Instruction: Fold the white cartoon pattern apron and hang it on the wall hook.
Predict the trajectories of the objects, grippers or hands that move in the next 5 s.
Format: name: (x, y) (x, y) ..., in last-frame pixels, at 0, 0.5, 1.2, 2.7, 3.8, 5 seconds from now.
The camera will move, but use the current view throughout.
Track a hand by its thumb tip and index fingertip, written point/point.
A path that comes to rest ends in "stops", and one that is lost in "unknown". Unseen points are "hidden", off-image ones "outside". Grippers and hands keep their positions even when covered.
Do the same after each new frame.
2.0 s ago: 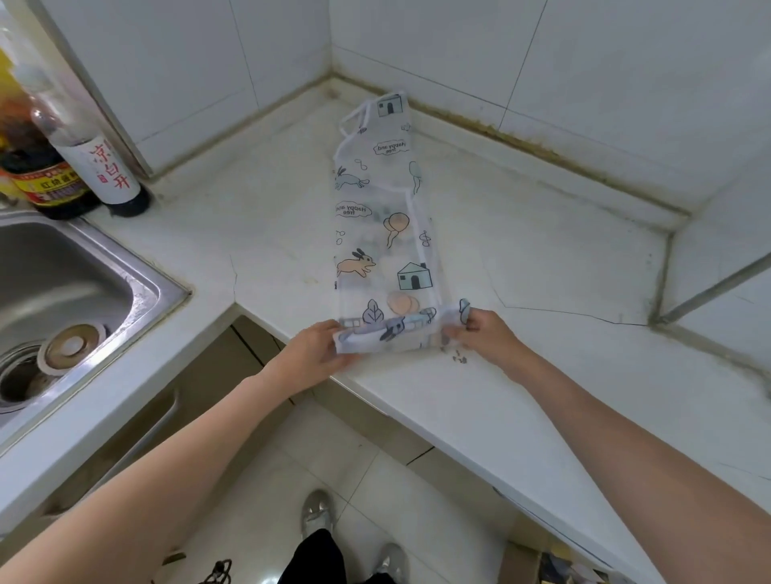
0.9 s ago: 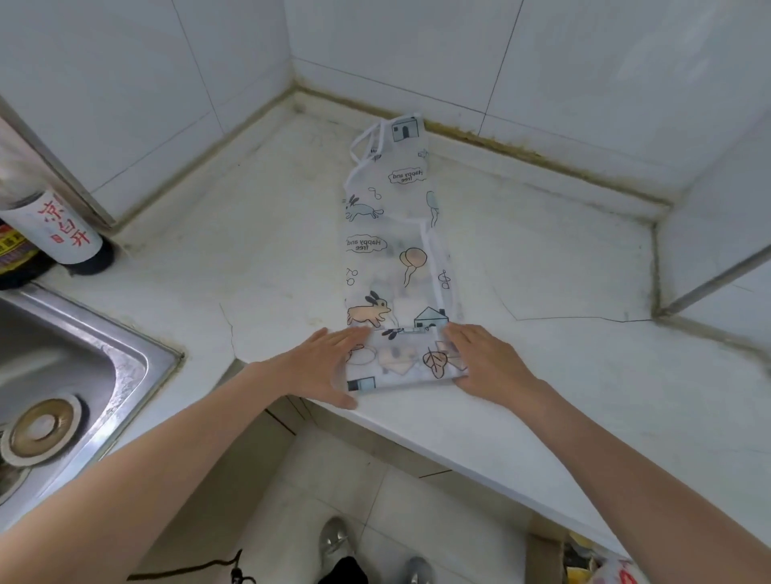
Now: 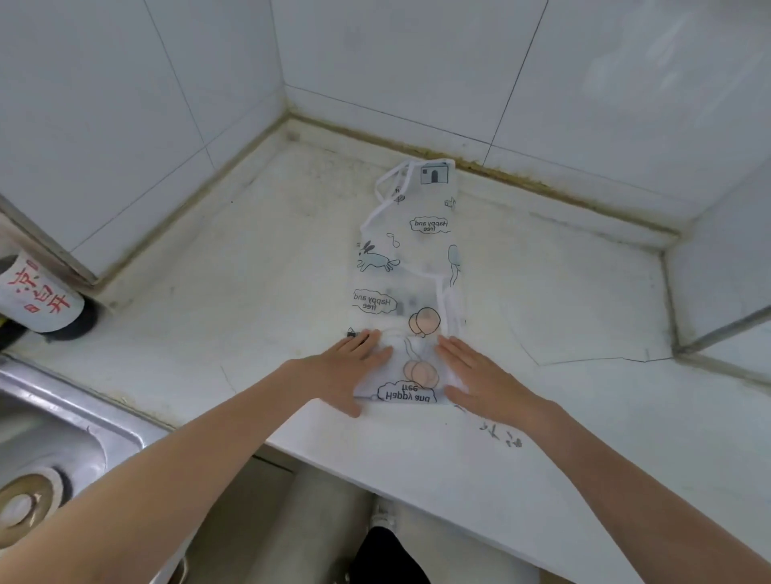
white cartoon pattern apron: (407, 293) (410, 270) (413, 265) (424, 287) (432, 300) (430, 294)
left hand: (359, 403)/(385, 340) (363, 327)/(353, 310) (363, 336)/(378, 286) (384, 329)/(403, 292) (413, 259)/(409, 258) (436, 268)/(425, 293)
right hand: (443, 388)/(436, 339) (442, 313)/(458, 321) (455, 340)/(443, 282) (453, 333)/(441, 292) (454, 299)/(444, 289) (459, 283)/(460, 285)

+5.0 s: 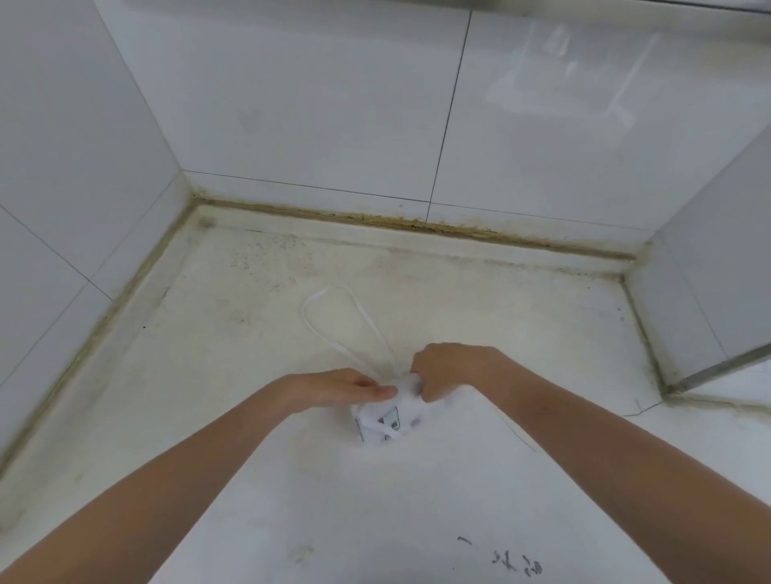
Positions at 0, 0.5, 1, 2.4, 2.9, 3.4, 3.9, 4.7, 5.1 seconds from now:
white cartoon pattern apron: (400, 409) (399, 412) (407, 447) (373, 254) (379, 234) (420, 388) (439, 351) (413, 257) (421, 242)
left hand: (402, 389)/(394, 402) (389, 407)/(383, 373) (392, 432)/(407, 397) (349, 245)/(363, 237) (334, 212)/(335, 187) (398, 361)/(428, 365) (433, 313)/(407, 299) (399, 235)/(400, 208) (409, 211)/(407, 182)
right hand: (430, 385)/(431, 386) (396, 380)/(369, 343) (413, 348)/(391, 342) (526, 234)/(559, 268) (617, 214)/(604, 192) (533, 201)/(508, 185) (534, 11)/(489, 73) (575, 256)/(563, 230) (525, 288)/(537, 286)

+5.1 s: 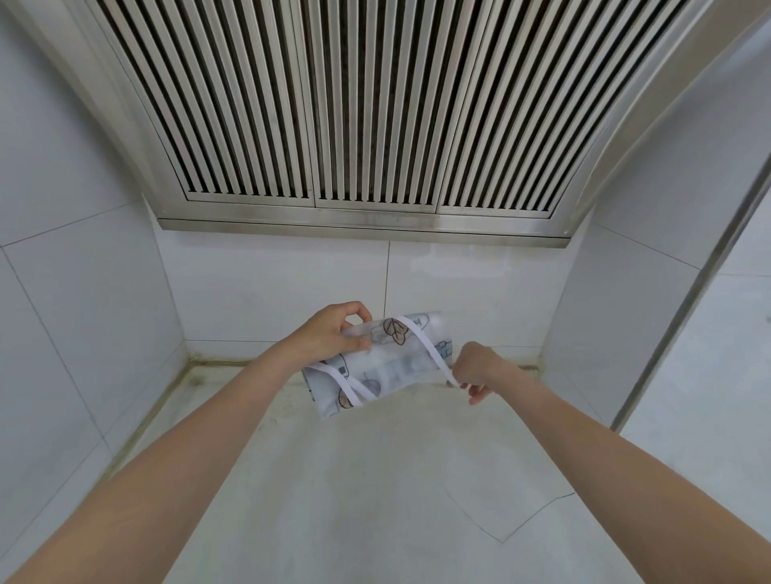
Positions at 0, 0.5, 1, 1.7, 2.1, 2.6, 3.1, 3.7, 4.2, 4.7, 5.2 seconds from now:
white cartoon pattern apron: (379, 362) (383, 363) (359, 301) (408, 305) (372, 298) (438, 323) (456, 393) (465, 387) (464, 381) (476, 380) (449, 330)
left hand: (370, 344)/(368, 328) (376, 350)/(380, 339) (342, 302)/(347, 298) (390, 304)/(394, 286) (353, 298)/(354, 288) (359, 275)/(356, 243) (420, 342)/(405, 335) (417, 338)/(400, 335) (408, 320)/(389, 330) (417, 330)/(416, 328) (424, 285)/(420, 296)
right hand: (450, 386)/(458, 384) (419, 380)/(422, 386) (421, 324)/(425, 329) (458, 288)/(460, 295) (406, 260)/(402, 268) (415, 304)/(416, 296) (419, 384)/(431, 365) (430, 354)/(435, 353) (432, 321)/(431, 324) (453, 307)/(443, 315) (472, 269)/(470, 287)

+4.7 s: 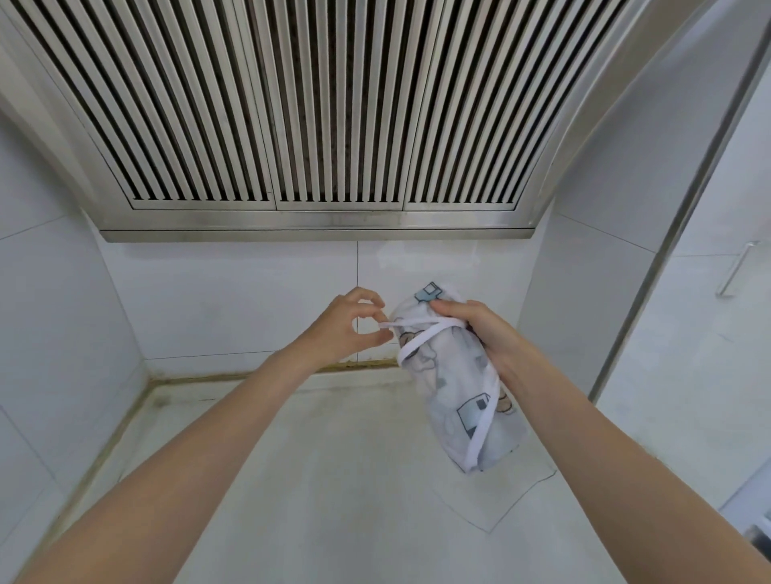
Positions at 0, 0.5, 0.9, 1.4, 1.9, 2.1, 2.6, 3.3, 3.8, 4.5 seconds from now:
white cartoon pattern apron: (455, 379) (425, 330) (404, 285) (411, 280) (445, 290) (464, 308) (600, 311) outside outside outside
left hand: (393, 333)/(391, 332) (396, 286)/(393, 299) (400, 289)/(377, 268) (406, 277)/(391, 258) (436, 284)/(440, 270) (450, 294)/(451, 290) (617, 270)/(603, 269) outside outside outside
right hand: (427, 307)/(418, 316) (444, 267)/(443, 285) (435, 253)/(411, 266) (446, 266)/(453, 258) (480, 315)/(495, 309) (511, 343)/(516, 330) (622, 256)/(647, 267) outside outside outside

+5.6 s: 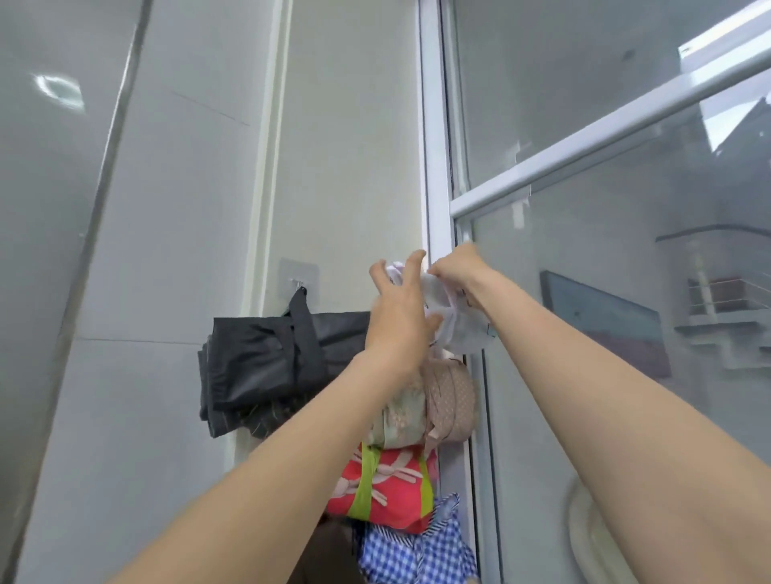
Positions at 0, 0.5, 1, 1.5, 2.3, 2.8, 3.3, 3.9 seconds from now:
white cartoon pattern apron: (443, 312) (419, 325) (425, 337) (412, 321) (412, 320) (429, 314) (420, 333) (419, 332)
left hand: (430, 313)/(425, 251) (381, 318)/(377, 305) (400, 340)/(394, 326) (420, 354)/(405, 303) (419, 358)/(407, 307) (403, 330)/(422, 283) (411, 342)/(418, 315) (409, 347)/(413, 318)
right hand: (440, 273)/(447, 271) (419, 287)/(402, 293) (405, 307)/(403, 312) (447, 284)/(431, 286) (444, 308)/(426, 304) (431, 278)/(417, 279) (434, 296)/(420, 297) (404, 299)/(397, 301)

